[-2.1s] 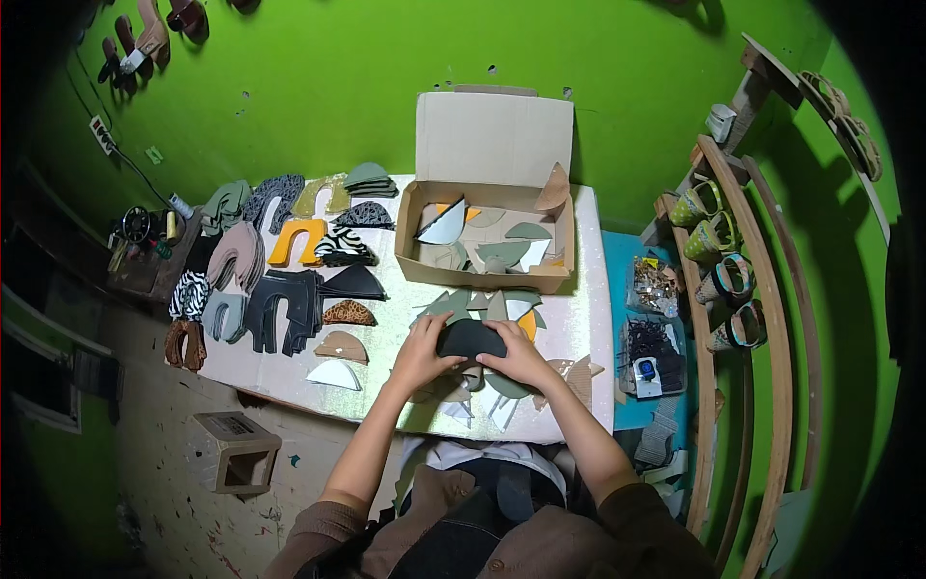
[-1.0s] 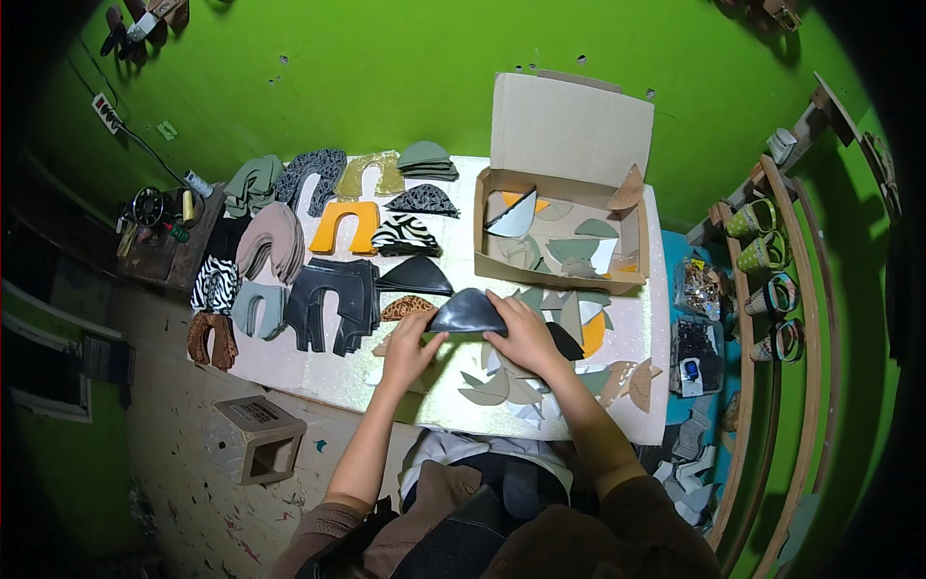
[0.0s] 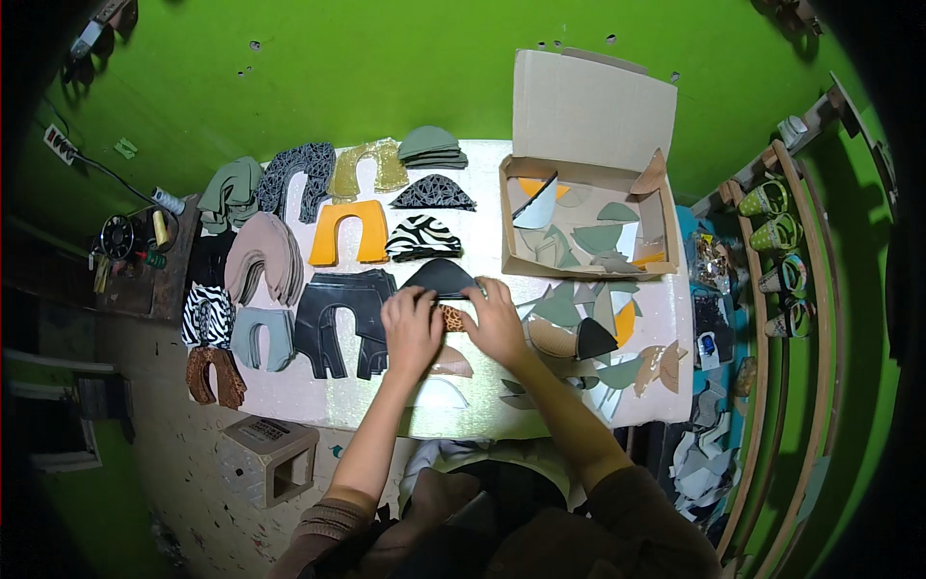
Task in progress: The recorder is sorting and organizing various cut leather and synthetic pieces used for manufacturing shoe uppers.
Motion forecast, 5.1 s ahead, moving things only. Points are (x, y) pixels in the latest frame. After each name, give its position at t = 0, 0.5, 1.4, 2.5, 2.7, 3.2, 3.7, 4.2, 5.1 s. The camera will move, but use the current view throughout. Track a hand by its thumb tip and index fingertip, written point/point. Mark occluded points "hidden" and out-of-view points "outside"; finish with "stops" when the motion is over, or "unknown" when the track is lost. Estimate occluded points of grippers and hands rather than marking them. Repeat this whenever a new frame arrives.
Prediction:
black half-moon piece with tan backing: (551, 337) (552, 335) (544, 330) (442, 278) stops
left hand: (438, 311)/(432, 293) (557, 361)/(564, 336) (521, 343)/(523, 330) (418, 303)/(416, 282) (426, 305)/(418, 274) (423, 305)/(422, 264) (424, 306)/(426, 263) (427, 306)/(422, 267) (432, 304)/(421, 267)
right hand: (464, 313)/(468, 292) (571, 367)/(566, 352) (572, 341)/(568, 330) (465, 308)/(459, 294) (463, 301)/(460, 270) (470, 304)/(460, 265) (470, 303)/(458, 267) (466, 303)/(466, 264) (462, 299)/(467, 261)

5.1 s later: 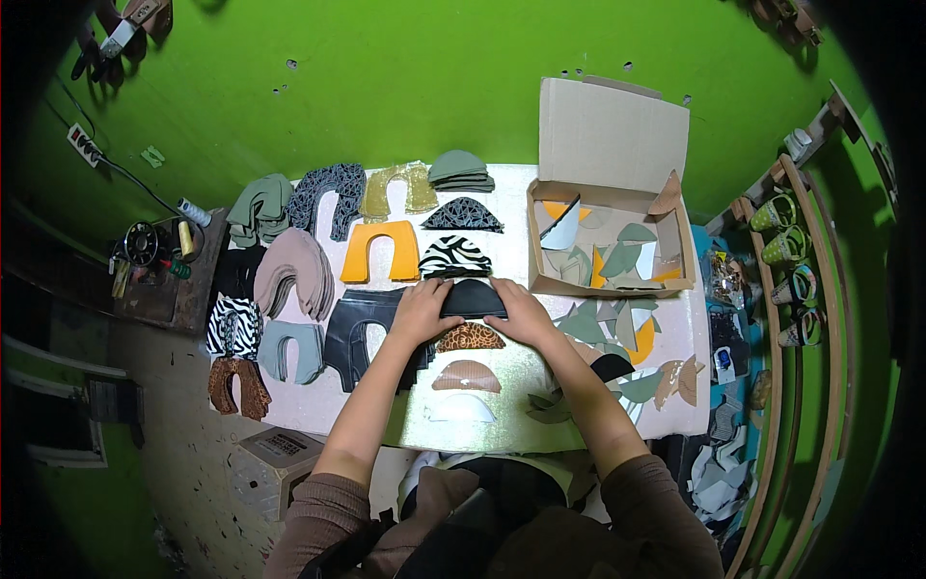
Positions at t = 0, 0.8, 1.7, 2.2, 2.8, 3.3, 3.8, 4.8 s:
black half-moon leather piece: (612, 368) (612, 368) (622, 366) (594, 363) (484, 310) (470, 297) stops
left hand: (460, 322)/(448, 286) (489, 342)/(484, 320) (583, 386)/(588, 363) (533, 379)/(547, 357) (450, 336)/(460, 316) (443, 320)/(453, 300) (456, 321)/(455, 287) (461, 325)/(460, 284)
right hand: (488, 317)/(493, 280) (523, 354)/(503, 334) (614, 350)/(608, 338) (596, 363)/(594, 342) (524, 332)/(509, 318) (506, 317)/(496, 303) (497, 325)/(493, 290) (491, 325)/(494, 288)

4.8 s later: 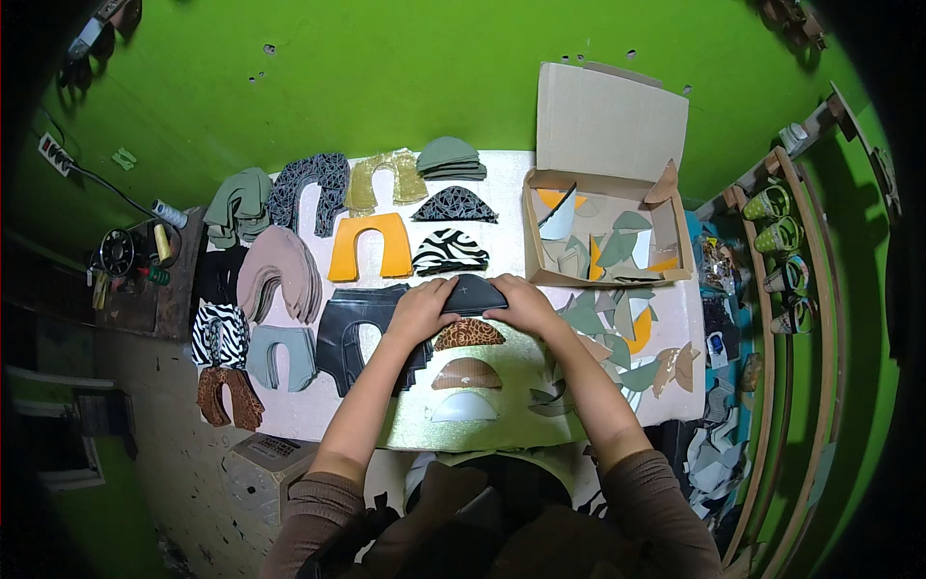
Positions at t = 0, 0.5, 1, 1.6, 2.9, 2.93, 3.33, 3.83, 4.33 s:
glossy tan half-moon piece: hidden (587, 348) (575, 346) (601, 349) (563, 385) (556, 385) (504, 390) (502, 365) (462, 366)
glossy tan half-moon piece: hidden hidden (571, 347) (593, 348) (554, 383) (548, 383) (497, 388) (418, 382) (398, 380)
left hand: (457, 320)/(455, 278) (472, 324)/(467, 294) (558, 369)/(559, 343) (593, 371)/(592, 353) (554, 380)/(544, 373) (548, 380)/(538, 373) (495, 392)/(488, 383) (407, 378)/(404, 375) (388, 379)/(384, 378)
right hand: (488, 319)/(489, 280) (505, 331)/(507, 299) (588, 353)/(590, 343) (605, 353)/(596, 340) (557, 370)/(550, 368) (552, 370)/(544, 369) (504, 380)/(496, 380) (507, 365)/(511, 361) (464, 384)/(463, 381)

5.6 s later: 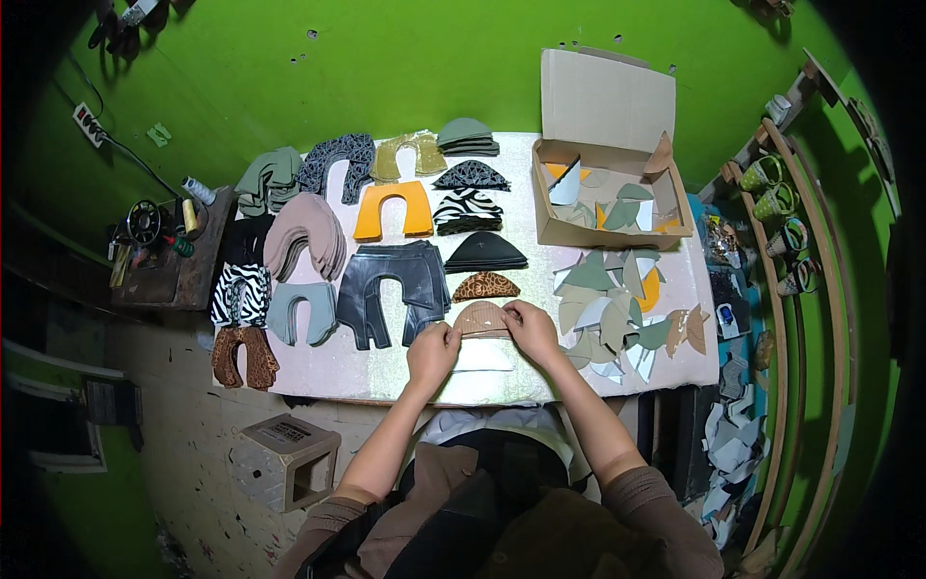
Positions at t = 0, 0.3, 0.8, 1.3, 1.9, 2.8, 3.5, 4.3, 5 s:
glossy tan half-moon piece: hidden hidden hidden hidden hidden hidden hidden (658, 297) (632, 314)
glossy tan half-moon piece: (696, 329) (696, 329) (696, 329) (696, 329) (696, 329) (696, 329) (696, 329) (670, 296) (645, 313)
left hand: (459, 330)/(448, 337) (461, 330)/(450, 337) (462, 330)/(447, 337) (471, 336)/(468, 316) (477, 335)/(477, 311) (577, 333)/(571, 331) (633, 339)/(631, 335) (643, 326)/(639, 322) (620, 319)/(616, 313)
right hand: (504, 316)/(507, 311) (505, 317)/(508, 312) (505, 323)/(508, 312) (499, 339)/(501, 310) (501, 339)/(497, 317) (600, 338)/(592, 325) (661, 328)/(652, 312) (672, 289)/(670, 285) (654, 310)/(649, 301)

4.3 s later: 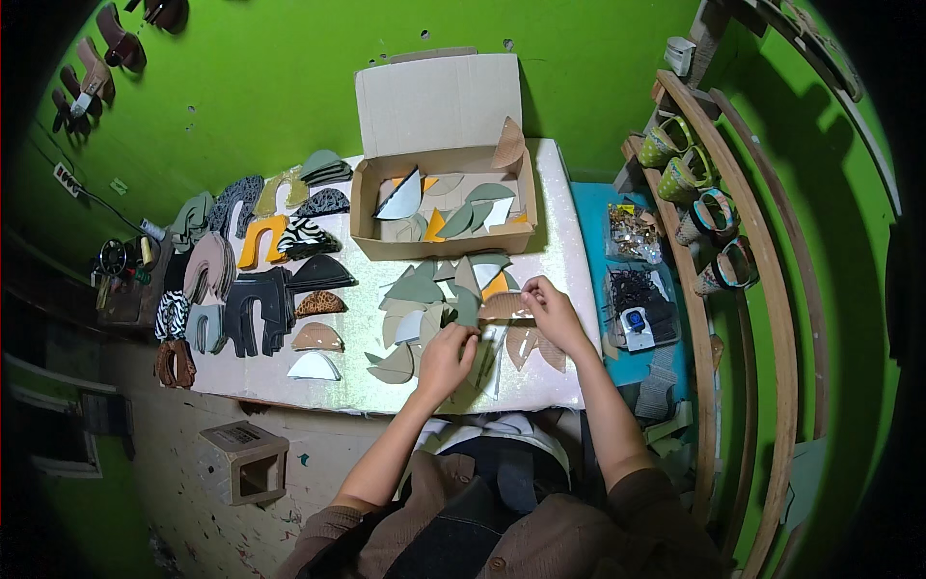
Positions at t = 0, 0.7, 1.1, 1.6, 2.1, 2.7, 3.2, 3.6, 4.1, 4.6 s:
glossy tan half-moon piece: (505, 307) (478, 326) (466, 326) (378, 314) (286, 311) (289, 311) (301, 324) (311, 348) (309, 342) (312, 335)
glossy tan half-moon piece: (505, 305) (477, 325) (465, 325) (373, 313) (281, 310) (285, 310) (297, 323) (306, 347) (305, 342) (308, 337)
glossy tan half-moon piece: (519, 345) (519, 345) (519, 348) (434, 291) (316, 331) (310, 337) hidden hidden hidden hidden
left hand: (475, 340)/(473, 336) (455, 332)/(459, 326) (440, 333)/(443, 325) (350, 329)/(358, 322) (266, 328)/(272, 321) (269, 320)/(279, 315) (291, 331)/(305, 326) (298, 336)/(307, 329) (301, 336)/(309, 338) (300, 339)/(304, 338)
right hand: (522, 297)/(524, 292) (509, 321)/(504, 311) (529, 330)/(522, 321) (463, 282)/(461, 273) (350, 324)/(350, 313) (344, 330)/(344, 322) (293, 341)/(290, 328) (300, 335)/(304, 336) (306, 337)/(310, 338) (309, 328)/(313, 330)

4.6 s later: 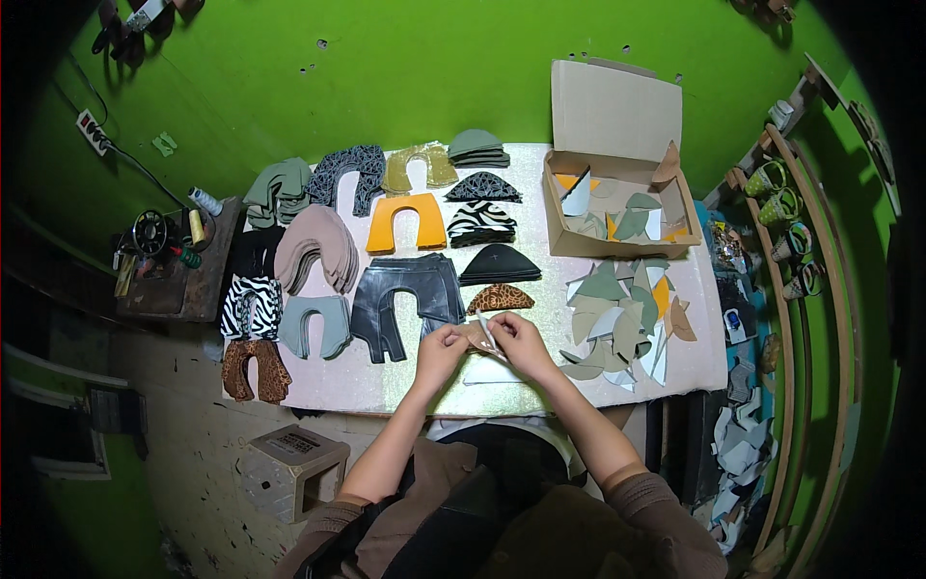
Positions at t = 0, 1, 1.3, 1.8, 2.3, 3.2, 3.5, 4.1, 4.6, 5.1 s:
glossy tan half-moon piece: (473, 336) (437, 305) (444, 314) (494, 326) (500, 334) (490, 338) stops
glossy tan half-moon piece: (681, 320) (681, 320) (681, 320) (681, 320) (681, 320) (681, 320) (681, 320) (674, 327) (658, 285) (639, 217)
left hand: (465, 338)/(467, 337) (414, 316)/(416, 313) (420, 324)/(425, 321) (464, 338)/(466, 345) (482, 350)/(473, 325) (537, 341)/(535, 327) (601, 338)/(600, 325) (654, 337)/(653, 325) (640, 300)/(620, 286) (619, 225)/(617, 223)
right hand: (489, 325)/(488, 327) (494, 354)/(495, 349) (488, 346)/(489, 339) (516, 326)/(517, 322) (514, 343)/(519, 318) (550, 342)/(546, 329) (621, 332)/(616, 320) (670, 316)/(665, 308) (667, 285)/(665, 281) (652, 195)/(644, 195)

